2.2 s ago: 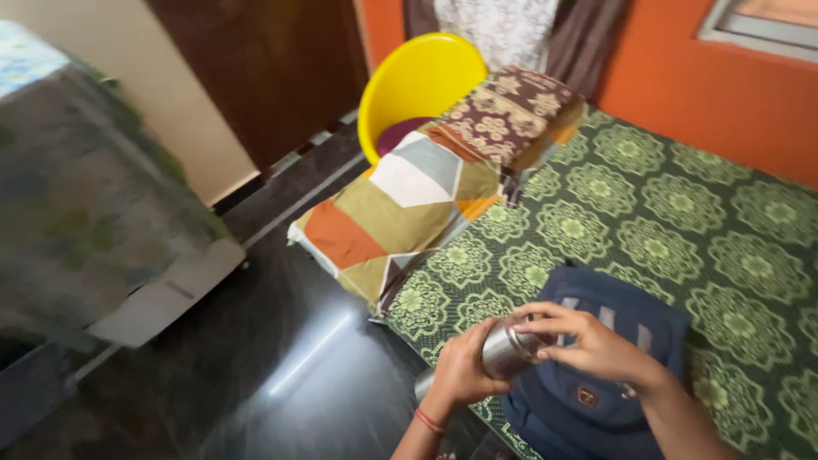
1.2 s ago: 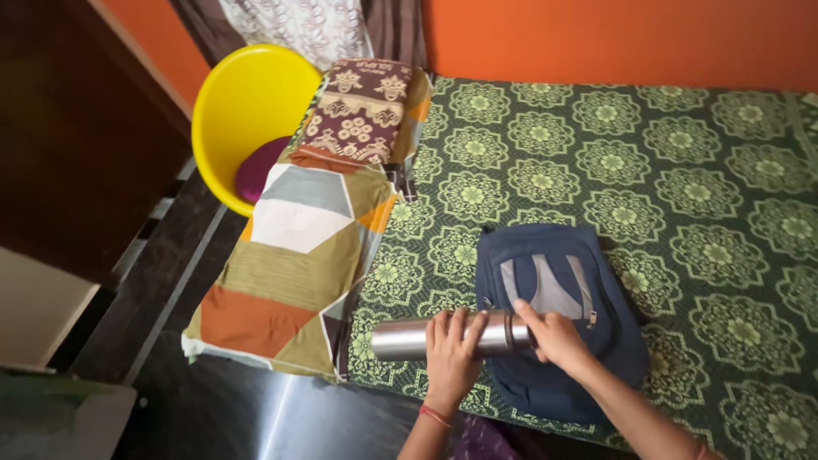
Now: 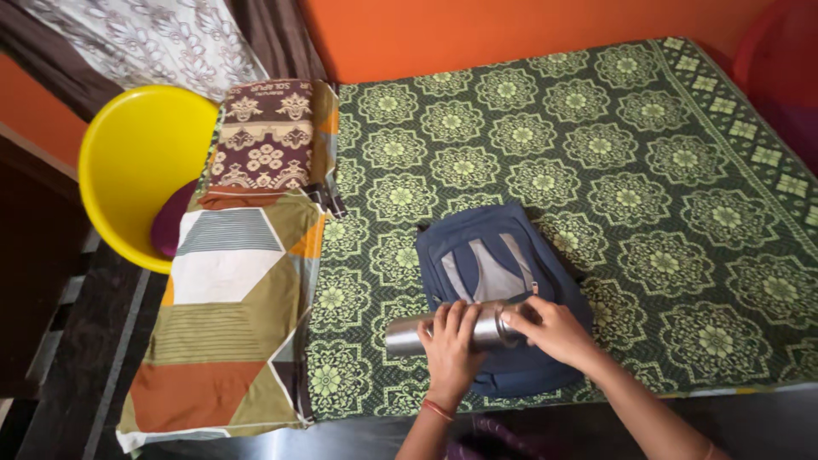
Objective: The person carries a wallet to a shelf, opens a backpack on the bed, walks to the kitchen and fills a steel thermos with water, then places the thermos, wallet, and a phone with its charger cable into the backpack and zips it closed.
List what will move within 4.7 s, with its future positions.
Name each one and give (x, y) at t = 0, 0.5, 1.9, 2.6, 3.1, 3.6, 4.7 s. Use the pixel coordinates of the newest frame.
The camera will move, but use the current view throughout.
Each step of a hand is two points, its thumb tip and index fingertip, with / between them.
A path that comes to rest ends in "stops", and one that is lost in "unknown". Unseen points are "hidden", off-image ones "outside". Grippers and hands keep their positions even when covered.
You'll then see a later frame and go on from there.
steel thermos: (458, 330) (529, 290) (637, 322) (594, 295) (577, 293) (583, 294) outside
navy blue backpack: (501, 296) (501, 296) (510, 278) (530, 253) (526, 251) (523, 254) (565, 272)
left hand: (483, 353)/(477, 304) (550, 304)/(570, 270) (569, 293)/(561, 303) (565, 269)/(554, 280) (570, 277)/(560, 286) (568, 280)/(559, 288) (802, 395)/outside
right hand: (507, 316)/(518, 308) (593, 288)/(600, 292) (669, 336)/(665, 337) (594, 300)/(592, 297) (568, 285)/(572, 279) (576, 290)/(584, 288) outside

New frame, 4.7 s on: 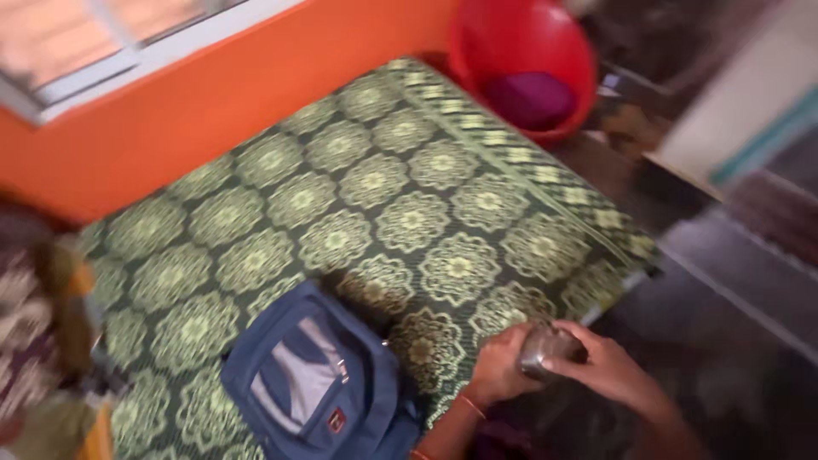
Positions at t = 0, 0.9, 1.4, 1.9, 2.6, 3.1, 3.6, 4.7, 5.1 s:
steel thermos: (547, 351) outside hidden hidden hidden hidden hidden hidden hidden
left hand: (545, 386)/(535, 323) outside unknown
right hand: (548, 365)/(556, 327) outside unknown

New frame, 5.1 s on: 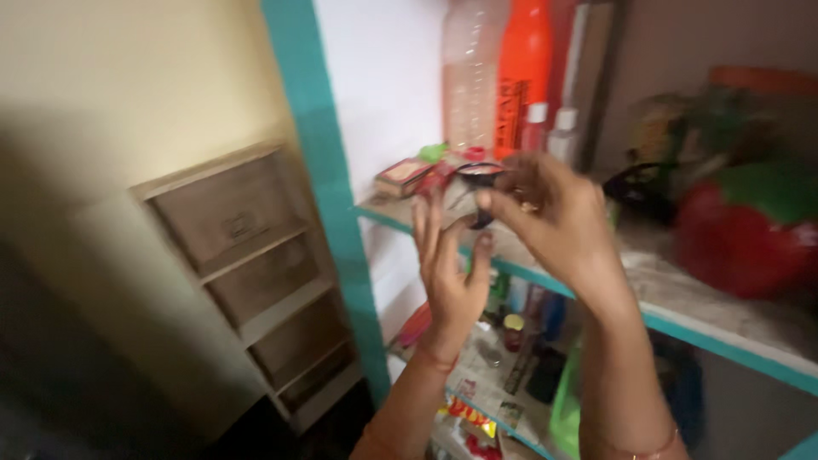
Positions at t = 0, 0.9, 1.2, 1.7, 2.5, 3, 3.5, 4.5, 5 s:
left hand: (483, 242)/(471, 225) outside unknown
right hand: (484, 201)/(503, 173) outside unknown

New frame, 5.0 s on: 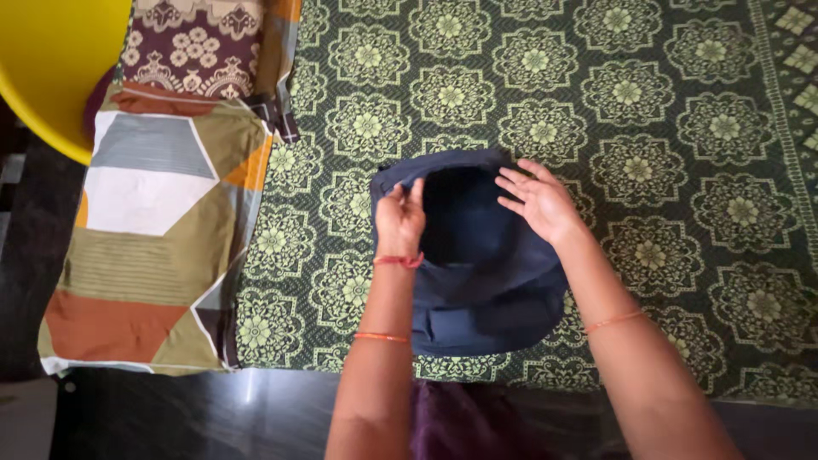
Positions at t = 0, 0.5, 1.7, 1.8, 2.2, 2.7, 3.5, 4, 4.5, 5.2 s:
navy blue backpack: (469, 253) (465, 257) (452, 258) (450, 259) (456, 256) (448, 265) (477, 267) (473, 278) stops
left hand: (396, 186)/(401, 178) (397, 228)/(406, 220) (546, 309)/(528, 306) (540, 305)/(530, 305) (539, 283)/(527, 284) (476, 344)/(453, 333) (515, 253)/(502, 261) (496, 270)/(490, 272) (425, 315)/(405, 317) (378, 270)/(366, 274)
right hand: (522, 184)/(518, 164) (565, 248)/(559, 235) (549, 340)/(552, 341) (543, 344)/(546, 342) (499, 356)/(503, 352) (459, 353)/(458, 358) (448, 344)/(453, 343) (468, 305)/(470, 308) (464, 254)/(462, 255) (475, 228)/(467, 235)

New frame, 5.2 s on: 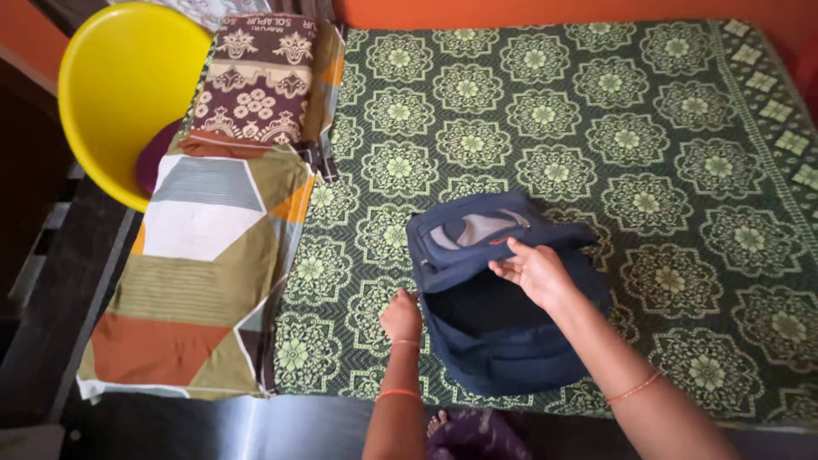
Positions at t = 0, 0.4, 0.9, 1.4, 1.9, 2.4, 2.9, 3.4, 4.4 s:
navy blue backpack: (506, 291) (505, 281) (507, 278) (502, 266) (500, 260) (502, 262) (507, 259) (504, 269) (495, 285)
phone with playing-card case: hidden hidden hidden hidden hidden hidden hidden (479, 270) (508, 262)
left hand: (415, 287)/(403, 292) (468, 245)/(474, 242) (445, 211)/(453, 200) (456, 231)/(463, 220) (450, 225)/(460, 214) (444, 219)/(456, 207) (435, 211)/(455, 197) (420, 223)/(436, 210) (485, 342)/(455, 341)
right hand: (511, 237)/(503, 245) (503, 207)/(499, 220) (492, 313)/(488, 292) (468, 239)/(474, 231) (457, 230)/(462, 218) (464, 226)/(468, 214) (457, 230)/(458, 215) (497, 276)/(494, 267) (511, 239)/(519, 244)

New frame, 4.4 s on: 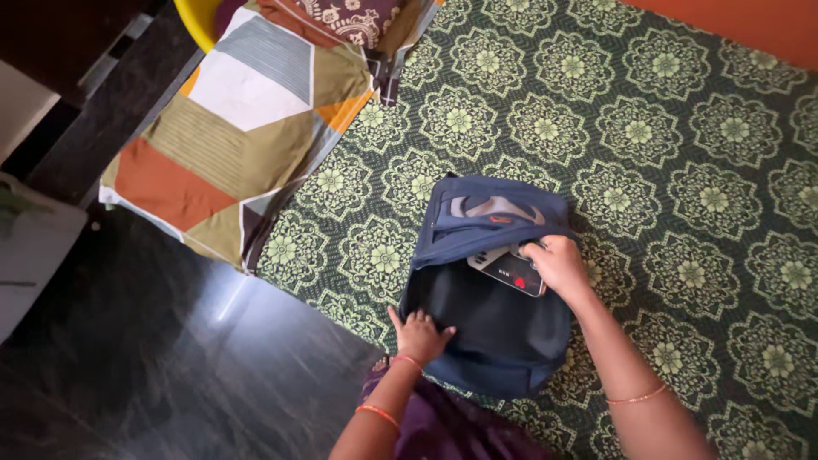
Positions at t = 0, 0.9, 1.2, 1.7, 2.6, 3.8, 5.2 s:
phone with playing-card case: (509, 270) (483, 333) (415, 373) (127, 416) outside outside hidden
left hand: (451, 329)/(425, 314) (432, 366)/(427, 339) (381, 347)/(382, 341) (45, 420)/(101, 380) outside outside outside
right hand: (523, 250)/(529, 258) (506, 315)/(508, 324) (432, 365)/(433, 364) (167, 452)/(137, 424) outside outside (106, 301)/(119, 295)

